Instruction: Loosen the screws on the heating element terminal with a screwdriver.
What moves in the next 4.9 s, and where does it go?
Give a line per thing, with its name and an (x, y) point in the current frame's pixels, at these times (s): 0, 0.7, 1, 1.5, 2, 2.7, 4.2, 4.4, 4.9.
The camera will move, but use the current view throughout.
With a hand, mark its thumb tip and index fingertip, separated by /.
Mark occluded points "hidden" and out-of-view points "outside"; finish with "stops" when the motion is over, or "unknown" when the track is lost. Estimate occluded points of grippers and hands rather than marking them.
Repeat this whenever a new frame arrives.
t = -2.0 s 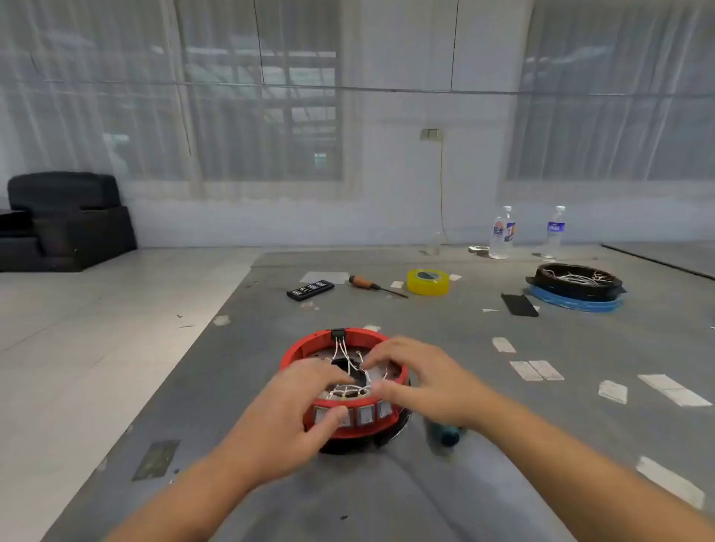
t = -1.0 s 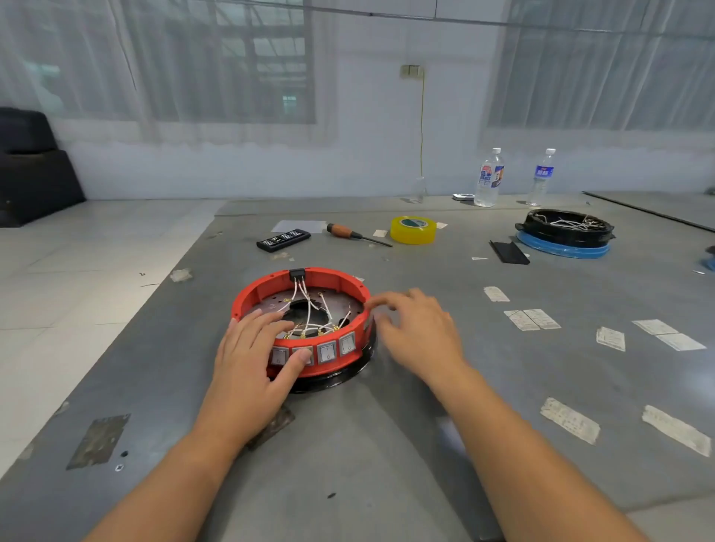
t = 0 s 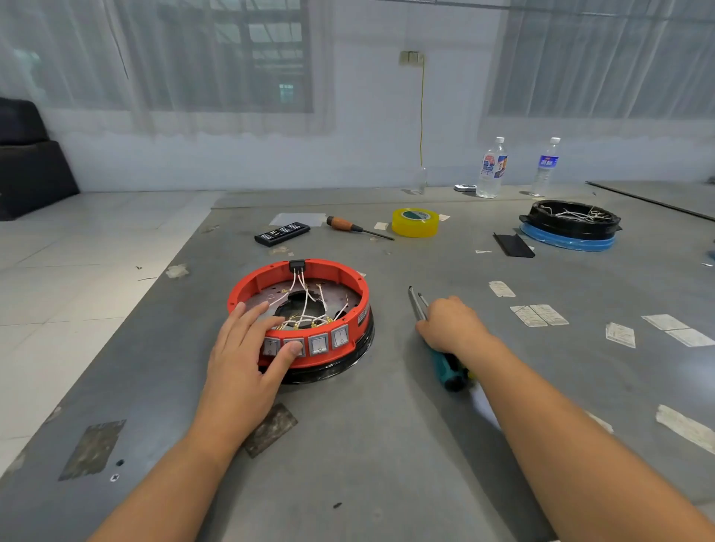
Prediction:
red and black round heating base: (301, 316) (301, 316) (302, 315) (302, 315) (302, 315) (298, 315) (277, 260) (242, 253) (238, 253)
teal and black screwdriver: (438, 350) (441, 312) (386, 300) (356, 327) (355, 334) (371, 285) (356, 288) (351, 292) (353, 314)
left hand: (293, 341)/(280, 313) (295, 339)/(282, 312) (302, 294)/(298, 282) (260, 281)/(282, 303) (262, 298)/(270, 316) (268, 308)/(241, 298) (291, 306)/(240, 297) (264, 304)/(206, 294) (263, 307)/(210, 305)
right hand: (426, 320)/(435, 323) (429, 290)/(430, 303) (372, 288)/(375, 303) (348, 345)/(347, 329) (361, 355)/(360, 338) (344, 301)/(356, 314) (341, 289)/(340, 310) (347, 300)/(350, 309) (357, 323)/(347, 307)

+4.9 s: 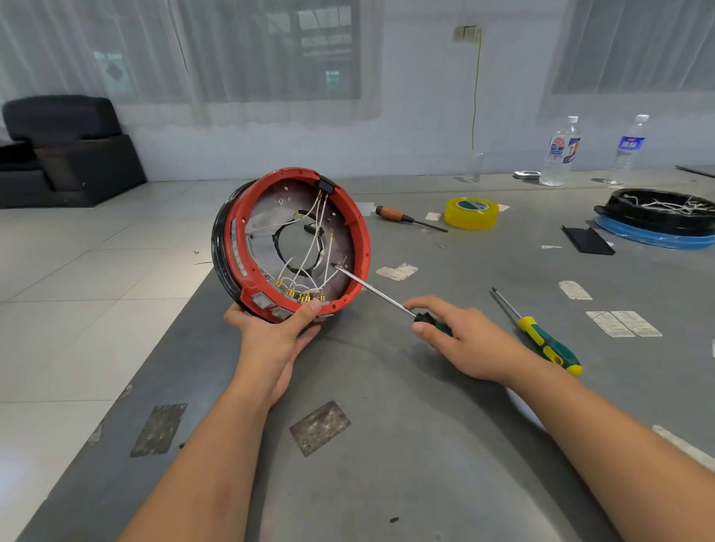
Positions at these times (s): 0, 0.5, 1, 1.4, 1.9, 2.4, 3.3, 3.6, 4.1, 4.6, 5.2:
red and black round heating base: (293, 245) (289, 243) (295, 243) (303, 244) (294, 243) (275, 244) (273, 244) (278, 244) (282, 245) (266, 248) (278, 249)
teal and black screwdriver: (417, 316) (418, 335) (417, 335) (414, 339) (407, 340) (393, 342) (398, 342) (403, 342) (404, 341) (387, 343) (391, 338)
left hand: (317, 300)/(265, 296) (316, 309)/(264, 299) (316, 315)/(264, 296) (319, 319)/(264, 288) (317, 313)/(264, 293) (305, 308)/(254, 301) (304, 309)/(252, 302) (304, 310)/(255, 299) (301, 309)/(254, 291) (295, 303)/(248, 297) (303, 302)/(256, 295)
right hand: (414, 322)/(402, 305) (422, 341)/(397, 322) (421, 344)/(394, 325) (418, 344)/(393, 329) (411, 344)/(386, 324) (399, 349)/(375, 323) (401, 347)/(378, 324) (404, 347)/(381, 326) (405, 345)/(383, 325) (392, 349)/(371, 325) (394, 342)/(373, 321)

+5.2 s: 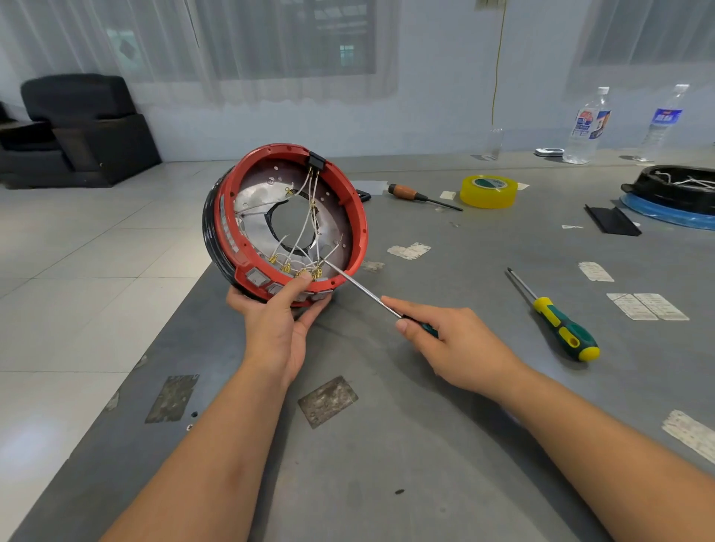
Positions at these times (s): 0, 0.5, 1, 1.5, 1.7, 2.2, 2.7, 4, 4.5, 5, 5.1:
red and black round heating base: (286, 225) (295, 222) (313, 220) (316, 221) (316, 220) (307, 220) (297, 220) (294, 220) (291, 223) (327, 226) (330, 229)
teal and black screwdriver: (400, 315) (414, 321) (421, 315) (422, 318) (421, 316) (416, 316) (408, 323) (398, 320) (405, 319) (407, 273) (415, 272)
left hand: (312, 278)/(265, 271) (304, 270)/(266, 265) (312, 284)/(277, 269) (317, 293)/(281, 274) (316, 293)/(280, 272) (316, 296)/(281, 273) (311, 294)/(275, 277) (310, 286)/(288, 275) (306, 285)/(286, 276) (338, 286)/(302, 279) (341, 288)/(307, 283)
right hand: (403, 320)/(382, 298) (414, 329)/(396, 304) (426, 320)/(405, 300) (424, 322)/(403, 301) (423, 319)/(402, 301) (419, 320)/(397, 299) (412, 321)/(393, 309) (403, 324)/(386, 303) (409, 319)/(393, 303) (377, 277)/(396, 292) (379, 265)/(397, 282)

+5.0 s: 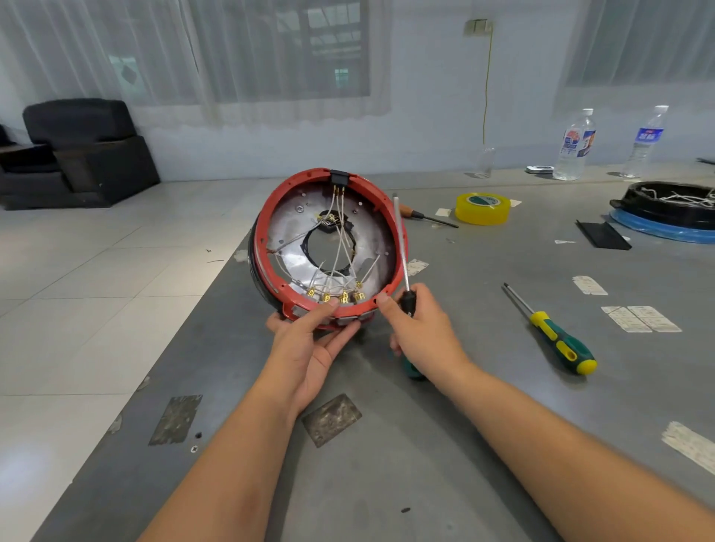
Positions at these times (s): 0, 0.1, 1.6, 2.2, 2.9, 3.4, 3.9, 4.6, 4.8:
red and black round heating base: (328, 246) (331, 248) (302, 238) (267, 240) (273, 236) (278, 235) (289, 240) (273, 239) (264, 239)
teal and black screwdriver: (407, 291) (414, 289) (427, 283) (395, 298) (410, 306) (409, 310) (407, 312) (400, 334) (395, 336)
left hand: (339, 304)/(304, 298) (343, 306)/(309, 301) (316, 298)/(291, 293) (293, 290)/(264, 290) (294, 295)/(266, 292) (295, 301)/(259, 296) (301, 305)/(261, 294) (296, 301)/(255, 300) (294, 302)/(252, 301)
right hand: (378, 294)/(396, 309) (379, 283)/(397, 298) (412, 298)/(407, 277) (423, 338)/(410, 309) (440, 317)/(426, 299) (438, 322)/(425, 306) (438, 326)/(420, 309) (428, 352)/(414, 334) (422, 355)/(408, 333)

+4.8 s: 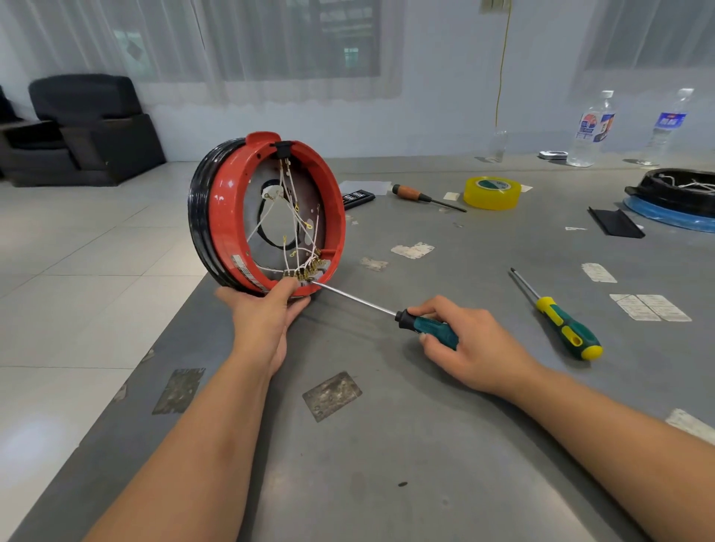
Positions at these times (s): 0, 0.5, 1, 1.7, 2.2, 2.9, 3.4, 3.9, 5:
red and black round heating base: (268, 216) (259, 217) (255, 218) (255, 218) (255, 218) (248, 220) (243, 221) (258, 218) (282, 218)
teal and black screwdriver: (398, 316) (391, 316) (391, 316) (392, 312) (393, 313) (384, 317) (378, 319) (366, 318) (398, 314)
left hand: (297, 280)/(255, 278) (293, 275)/(251, 279) (291, 276)/(250, 281) (292, 278)/(250, 282) (291, 275)/(249, 279) (285, 275)/(246, 279) (283, 276)/(246, 283) (293, 276)/(255, 278) (291, 275)/(273, 271)
right hand: (424, 336)/(411, 314) (416, 333)/(396, 302) (414, 339)/(396, 300) (417, 330)/(396, 304) (417, 333)/(397, 295) (408, 338)/(390, 295) (400, 340)/(385, 299) (388, 342)/(373, 298) (419, 332)/(409, 314)

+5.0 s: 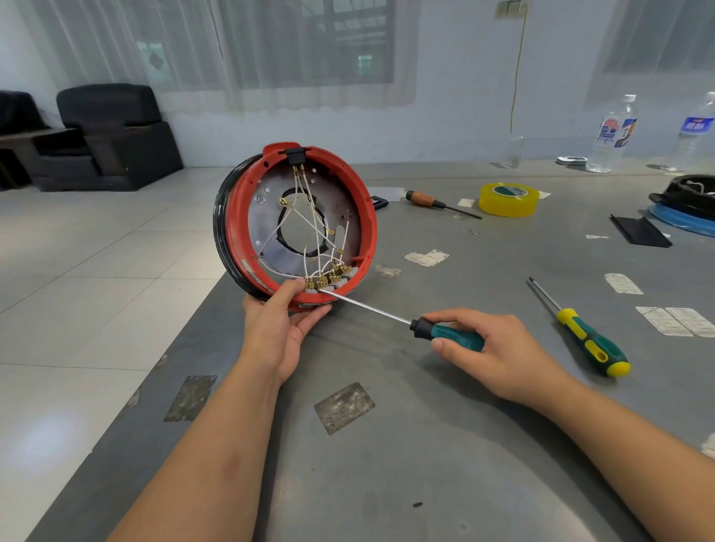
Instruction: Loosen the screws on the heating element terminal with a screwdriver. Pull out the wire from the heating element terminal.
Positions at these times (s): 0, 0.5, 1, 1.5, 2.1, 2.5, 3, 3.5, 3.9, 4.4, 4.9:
red and black round heating base: (296, 225) (300, 222) (304, 222) (281, 225) (288, 225) (288, 227) (312, 227) (324, 230) (331, 230) (342, 234) (348, 237)
teal and black screwdriver: (412, 324) (417, 324) (418, 327) (400, 332) (404, 327) (431, 328) (425, 361) stops
white wire with ring terminal: (345, 242) (349, 243) (352, 243) (332, 234) (338, 234) (339, 237) (358, 246) (370, 248) (374, 252) (390, 241) (401, 225)
left hand: (304, 282)/(286, 278) (307, 290)/(286, 278) (308, 292)/(286, 277) (298, 289)/(286, 279) (304, 291)/(289, 282) (303, 290)/(288, 282) (311, 290)/(296, 280) (316, 287)/(306, 279) (318, 289)/(307, 277) (322, 282)/(307, 277) (325, 279)/(308, 279)
right hand: (434, 344)/(424, 325) (441, 341)/(429, 323) (440, 343)/(429, 325) (421, 344)/(408, 330) (426, 338)/(416, 324) (454, 344)/(443, 324) (454, 364)/(439, 348) (406, 284)/(402, 283) (362, 265)/(362, 268) (389, 252)/(386, 263) (390, 243)/(385, 252)

